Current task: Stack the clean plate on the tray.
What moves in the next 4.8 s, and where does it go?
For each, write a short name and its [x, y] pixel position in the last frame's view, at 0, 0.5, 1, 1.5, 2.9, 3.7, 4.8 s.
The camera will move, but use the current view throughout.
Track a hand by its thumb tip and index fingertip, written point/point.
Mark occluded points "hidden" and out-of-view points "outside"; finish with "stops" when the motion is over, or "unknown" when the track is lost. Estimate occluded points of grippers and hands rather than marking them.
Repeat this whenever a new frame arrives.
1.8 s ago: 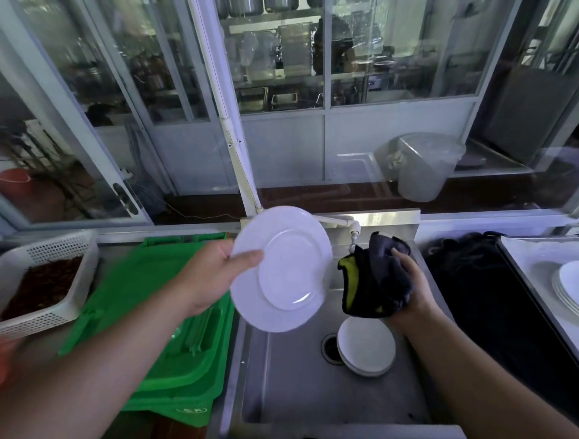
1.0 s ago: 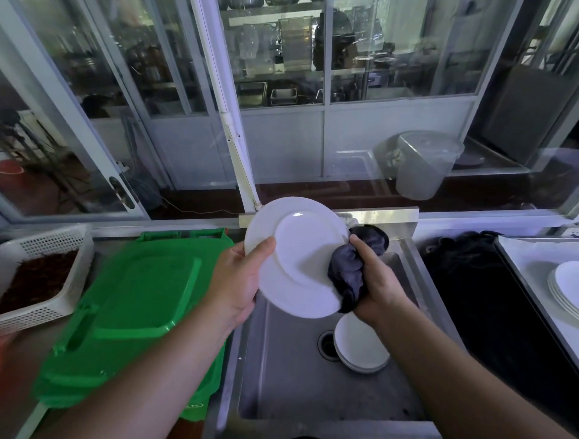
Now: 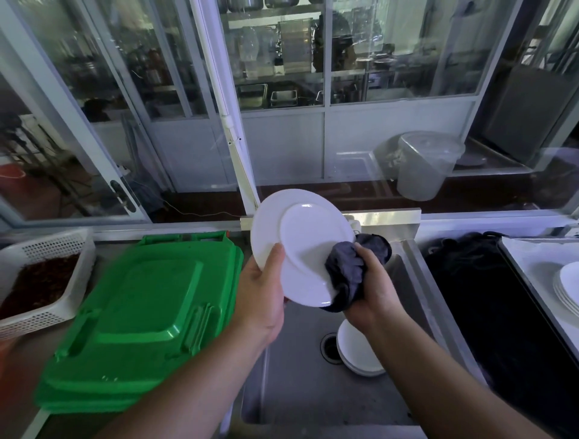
white round plate: [303, 248] [305, 258] [307, 269] [306, 253] [307, 257] [310, 254] [332, 271]
dark grey cloth: [351, 269] [355, 265] [359, 269] [350, 274] [350, 278] [339, 273] [345, 285]
left hand: [283, 249]/[286, 242] [271, 227]/[281, 229] [275, 233]/[288, 236] [284, 243]/[288, 239] [276, 239]/[286, 238] [313, 268]/[316, 256] [324, 310]/[328, 303]
right hand: [350, 243]/[331, 245] [350, 239]/[331, 244] [353, 246]/[337, 254] [347, 247]/[330, 248] [346, 254]/[331, 254] [342, 255]/[341, 254] [338, 262]/[329, 269]

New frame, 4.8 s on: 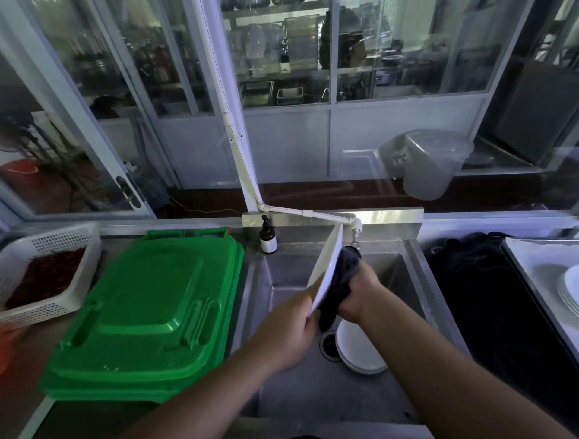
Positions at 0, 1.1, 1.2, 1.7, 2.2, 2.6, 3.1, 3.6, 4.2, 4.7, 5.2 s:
white round plate: [327, 268] [335, 292] [338, 295] [351, 296] [417, 339] outside outside outside outside outside outside
dark grey cloth: [340, 282] [402, 308] [402, 312] [403, 327] [502, 414] outside hidden hidden outside outside outside
left hand: [318, 307]/[322, 300] [294, 291]/[305, 291] [294, 291]/[304, 292] [291, 279]/[297, 280] [360, 300]/[368, 305] [558, 387]/[572, 398] outside outside outside outside outside
right hand: [335, 259]/[324, 266] [385, 293]/[369, 289] [384, 297]/[368, 291] [397, 284]/[376, 299] [484, 366]/[477, 369] outside unknown

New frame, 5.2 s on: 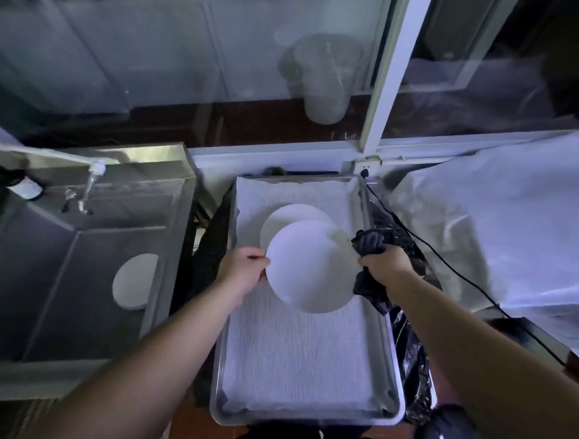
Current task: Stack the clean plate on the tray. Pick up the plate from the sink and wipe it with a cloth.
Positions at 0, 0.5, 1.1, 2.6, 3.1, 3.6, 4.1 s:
white round plate: [313, 266] [305, 246] [300, 246] [298, 226] [298, 226] [298, 226] hidden
dark grey cloth: [370, 267] [344, 236] [339, 232] [354, 311] [245, 385] outside outside
left hand: [268, 262]/[268, 255] [260, 236]/[264, 232] [257, 236]/[265, 238] [255, 350]/[251, 358] outside outside outside
right hand: [361, 263]/[364, 261] [345, 234]/[345, 235] [339, 233]/[342, 234] [361, 311]/[361, 310] [262, 399]/[254, 377] outside outside

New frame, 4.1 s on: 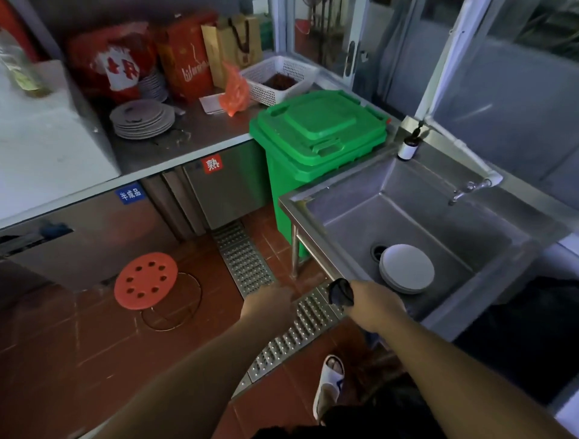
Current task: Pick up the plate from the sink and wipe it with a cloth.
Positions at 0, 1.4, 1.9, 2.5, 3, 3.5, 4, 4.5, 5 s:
dark grey cloth: [341, 293] [411, 257] [401, 275] [404, 296] [399, 300] [402, 297] [401, 284] [416, 237] [434, 179]
white round plate: [407, 266] [407, 266] [407, 266] [409, 265] [408, 267] [404, 263] [394, 239] [395, 210] [421, 175]
left hand: [293, 300]/[293, 295] [364, 222]/[366, 222] [380, 239]/[380, 240] [388, 249]/[386, 250] [392, 252]/[388, 249] [387, 249]/[384, 248] [386, 232]/[384, 230] [381, 202]/[387, 206] [400, 175]/[409, 178]
right hand: [350, 303]/[354, 292] [413, 260]/[408, 261] [403, 279]/[402, 280] [403, 297]/[404, 302] [397, 300]/[399, 306] [399, 296]/[400, 301] [400, 282]/[406, 288] [415, 230]/[420, 238] [433, 171]/[440, 174]

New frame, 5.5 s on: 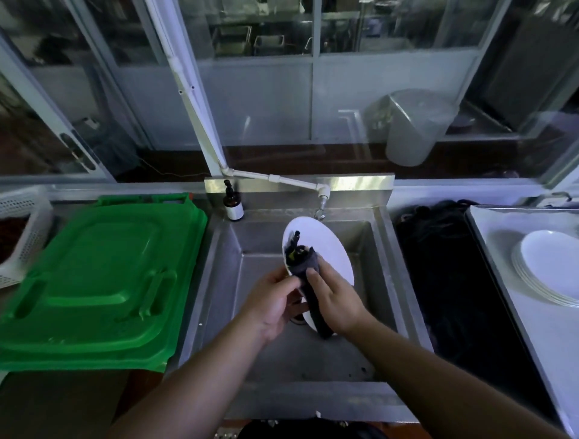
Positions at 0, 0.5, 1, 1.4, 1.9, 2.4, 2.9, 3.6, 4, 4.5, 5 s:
dark grey cloth: [306, 276] [306, 226] [267, 239] [295, 203] [319, 222] [325, 227] [325, 236] [324, 232] [316, 255] [322, 233] [313, 255]
white round plate: [318, 261] [287, 237] [292, 238] [292, 235] [282, 241] [290, 240] [283, 224] [284, 233] [286, 224] [282, 234] [286, 220]
left hand: [303, 284]/[313, 271] [278, 265]/[288, 250] [274, 258]/[283, 249] [275, 256]/[288, 247] [260, 262]/[268, 247] [260, 265]/[270, 248] [262, 222]/[266, 221] [252, 216]/[263, 220] [270, 236]/[271, 219] [240, 205]/[253, 216] [263, 222]/[272, 212]
right hand: [311, 269]/[298, 257] [308, 218]/[312, 212] [272, 226]/[267, 212] [298, 191]/[302, 179] [301, 203]/[314, 205] [312, 209]/[318, 218] [315, 213]/[314, 220] [311, 214]/[313, 219] [308, 234]/[301, 239] [310, 218]/[312, 220] [309, 235]/[301, 239]

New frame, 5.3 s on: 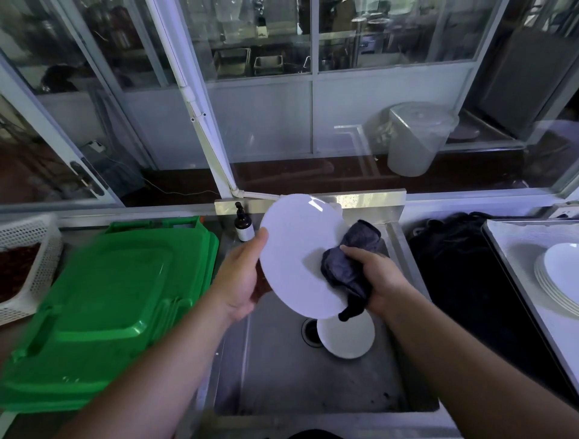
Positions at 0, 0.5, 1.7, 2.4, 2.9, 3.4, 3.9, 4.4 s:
dark grey cloth: [349, 268] [350, 268] [333, 281] [346, 265] [345, 272] [346, 281] [379, 268] [357, 253]
white round plate: [308, 256] [310, 257] [310, 243] [307, 246] [315, 239] [305, 259] [282, 259] [302, 264]
left hand: [272, 229]/[283, 236] [282, 251]/[294, 251] [296, 259]/[304, 250] [279, 246]/[295, 240] [321, 273]/[301, 243] [287, 278]/[305, 275] [273, 250]/[274, 253] [270, 237]/[278, 235]
right hand: [338, 252]/[335, 253] [340, 249]/[335, 252] [328, 262]/[317, 264] [336, 246]/[333, 249] [340, 252]/[334, 256] [337, 265]/[335, 267] [385, 238]/[364, 245] [347, 234]/[340, 240]

